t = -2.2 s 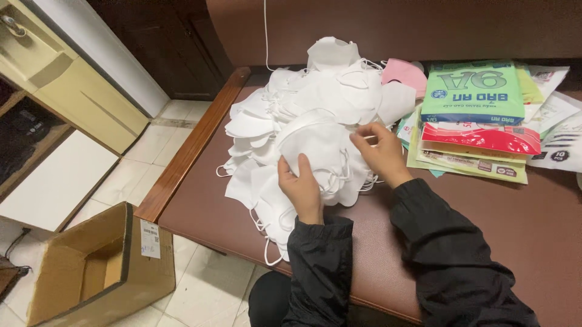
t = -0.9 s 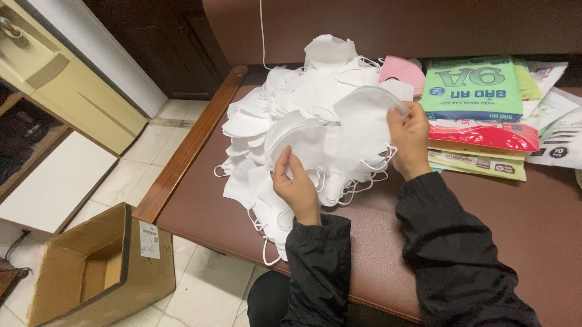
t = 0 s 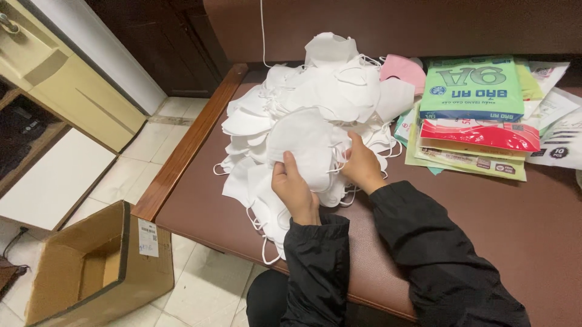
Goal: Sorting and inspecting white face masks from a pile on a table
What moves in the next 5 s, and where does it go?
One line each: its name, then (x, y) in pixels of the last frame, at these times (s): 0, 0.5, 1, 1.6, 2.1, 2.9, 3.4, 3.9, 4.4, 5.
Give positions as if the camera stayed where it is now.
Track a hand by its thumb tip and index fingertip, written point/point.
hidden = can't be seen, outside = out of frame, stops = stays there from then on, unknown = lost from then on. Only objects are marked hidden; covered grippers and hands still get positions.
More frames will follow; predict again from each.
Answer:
stack of white face masks: (305, 148) (300, 145) (317, 159) (293, 144) (318, 148) (291, 150) (293, 149) (292, 150) (316, 156) (301, 148)
white face mask: (350, 150) (375, 117) (331, 143) (289, 135) hidden hidden hidden hidden hidden hidden
white face mask: hidden hidden hidden (346, 149) (387, 100) (291, 146) hidden hidden hidden hidden
white face mask: hidden hidden hidden hidden hidden (346, 157) (349, 154) (366, 130) (346, 148) (301, 143)
left hand: (286, 150)/(292, 162) (292, 156)/(275, 147) (299, 145)/(310, 144) (290, 154)/(276, 149) (308, 151)/(304, 146) (275, 161)/(270, 158) (272, 155)/(267, 152) (276, 154)/(265, 151) (308, 146)/(303, 142) (285, 151)/(274, 147)
right hand: (331, 164)/(350, 135) (390, 110)/(395, 110) (349, 131)/(349, 130) (339, 168)/(352, 142) (413, 100)/(417, 98) (353, 136)/(357, 129) (350, 156)/(360, 143) (400, 112)/(405, 107) (377, 115)/(382, 111) (347, 157)/(357, 134)

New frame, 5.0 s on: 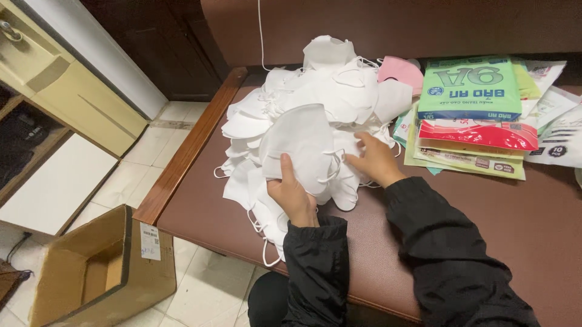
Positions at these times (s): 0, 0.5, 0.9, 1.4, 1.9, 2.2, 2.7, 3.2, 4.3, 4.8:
stack of white face masks: (300, 150) (301, 150) (303, 151) (305, 152) (312, 156) (289, 150) (287, 151) (298, 152) (301, 148) (316, 147)
white face mask: (346, 173) (344, 171) (353, 170) (369, 131) (321, 149) (289, 144) hidden hidden hidden hidden
white face mask: hidden hidden hidden hidden hidden (342, 159) (335, 150) (343, 126) (303, 143) hidden
white face mask: hidden hidden hidden hidden hidden hidden hidden hidden (344, 159) (376, 116)
left hand: (284, 153)/(273, 149) (287, 152)/(274, 148) (290, 152)/(276, 148) (296, 151)/(284, 148) (310, 151)/(297, 148) (278, 157)/(265, 155) (282, 155)/(267, 154) (297, 151)/(287, 149) (293, 150)/(278, 149) (308, 155)/(297, 154)
right hand: (346, 158)/(355, 136) (341, 167)/(352, 139) (351, 146)/(359, 139) (394, 108)/(396, 105) (355, 124)/(356, 124) (340, 150)/(351, 137) (349, 142)/(354, 139) (363, 122)/(364, 119) (343, 146)/(348, 140) (393, 108)/(391, 99)

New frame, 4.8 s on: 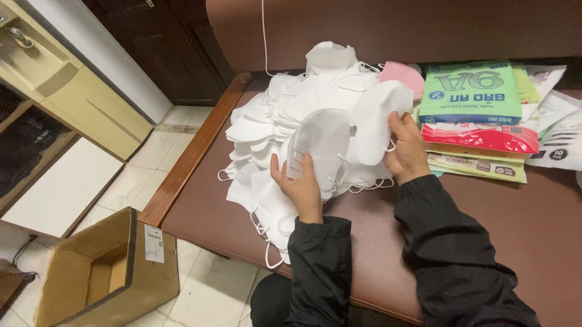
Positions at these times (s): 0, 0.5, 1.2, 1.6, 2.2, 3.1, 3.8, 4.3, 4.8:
stack of white face masks: (318, 150) (319, 153) (304, 154) (314, 152) (316, 154) (286, 148) (289, 155) (285, 151) (304, 140)
white face mask: (377, 120) (333, 142) (304, 149) hidden hidden hidden hidden hidden hidden
white face mask: hidden hidden (356, 160) (356, 158) (340, 133) (285, 144) hidden hidden hidden
bunch of loose white face masks: (277, 216) (277, 216) (277, 216) (277, 216) (277, 216) (277, 216) (329, 167) (351, 145) (354, 153)
left hand: (310, 158)/(299, 157) (307, 156)/(297, 149) (299, 158)/(257, 163) (315, 169)/(316, 157) (320, 152)/(311, 146) (277, 162)/(292, 167) (279, 181)/(282, 172) (271, 162)/(282, 170) (286, 140)/(289, 150)
right hand: (393, 112)/(392, 103) (353, 131)/(355, 130) (358, 151)/(370, 137) (361, 158)/(367, 150) (347, 138)/(348, 131) (316, 181)/(315, 155) (280, 182)/(278, 178) (367, 137)/(390, 112) (350, 155)/(364, 128)

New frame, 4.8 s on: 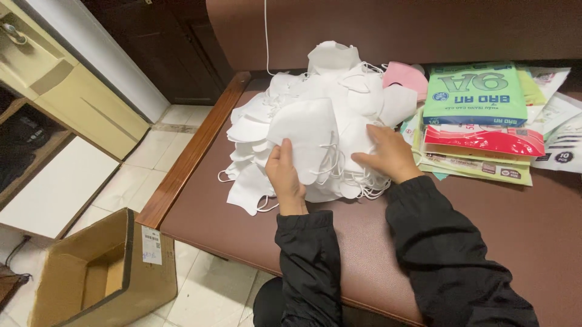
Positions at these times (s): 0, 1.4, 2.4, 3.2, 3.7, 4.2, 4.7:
stack of white face masks: (305, 141) (299, 152) (318, 153) (319, 156) (320, 158) (313, 161) (290, 148)
white face mask: hidden (354, 147) (328, 141) (322, 149) (324, 156) (325, 165) (335, 146)
left hand: (287, 141)/(289, 151) (296, 160)/(292, 150) (304, 148)/(313, 151) (308, 150)/(307, 143) (296, 147)/(308, 150) (292, 153)/(297, 154) (280, 163)/(290, 169)
right hand: (351, 157)/(365, 129) (360, 150)/(370, 144) (347, 137)/(350, 118) (340, 140)/(343, 137) (339, 145)/(341, 143) (331, 160)/(339, 151) (344, 140)/(352, 138)

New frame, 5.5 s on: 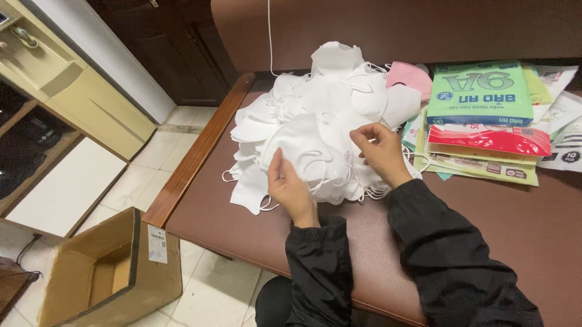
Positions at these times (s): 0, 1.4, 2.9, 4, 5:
stack of white face masks: (305, 154) (302, 154) (320, 160) (304, 154) (314, 159)
white face mask: (355, 145) (332, 139) (327, 144) (304, 153) hidden
white face mask: hidden hidden hidden (374, 115) (320, 150)
left hand: (285, 162)/(277, 151) (298, 153)/(293, 150) (296, 152)/(295, 147) (289, 162)/(266, 161) (285, 155)/(294, 152)
right hand: (351, 132)/(357, 133) (353, 133)/(360, 135) (350, 130)/(351, 134) (398, 104)/(405, 98) (351, 136)/(350, 129)

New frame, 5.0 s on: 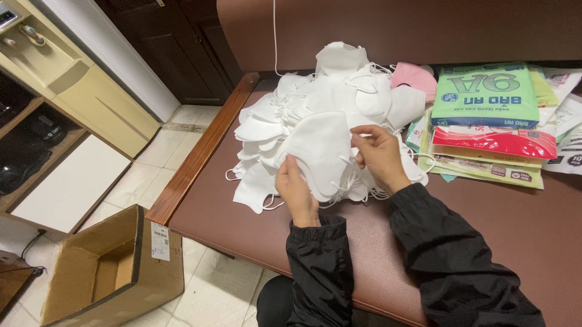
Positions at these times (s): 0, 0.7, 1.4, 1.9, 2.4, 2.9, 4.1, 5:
stack of white face masks: (316, 159) (321, 159) (324, 153) (274, 154) (273, 153) (304, 153) (305, 154) (311, 154)
white face mask: (323, 150) (325, 155) (327, 148) (271, 151) hidden hidden hidden hidden
white face mask: hidden hidden hidden (337, 151) (338, 141) (365, 120) (338, 136) (352, 124)
left hand: (288, 155)/(297, 151) (291, 158)/(300, 156) (313, 153)/(310, 155) (260, 162)/(263, 165) (262, 161)/(259, 158) (311, 153)/(301, 150) (314, 164)/(266, 144) (305, 155)/(307, 156)
right hand: (354, 136)/(353, 129) (350, 138)/(356, 136) (357, 133)/(361, 132) (331, 162)/(352, 132) (344, 147)/(349, 140) (376, 120)/(379, 112) (351, 134)/(355, 130) (361, 127)/(367, 126)

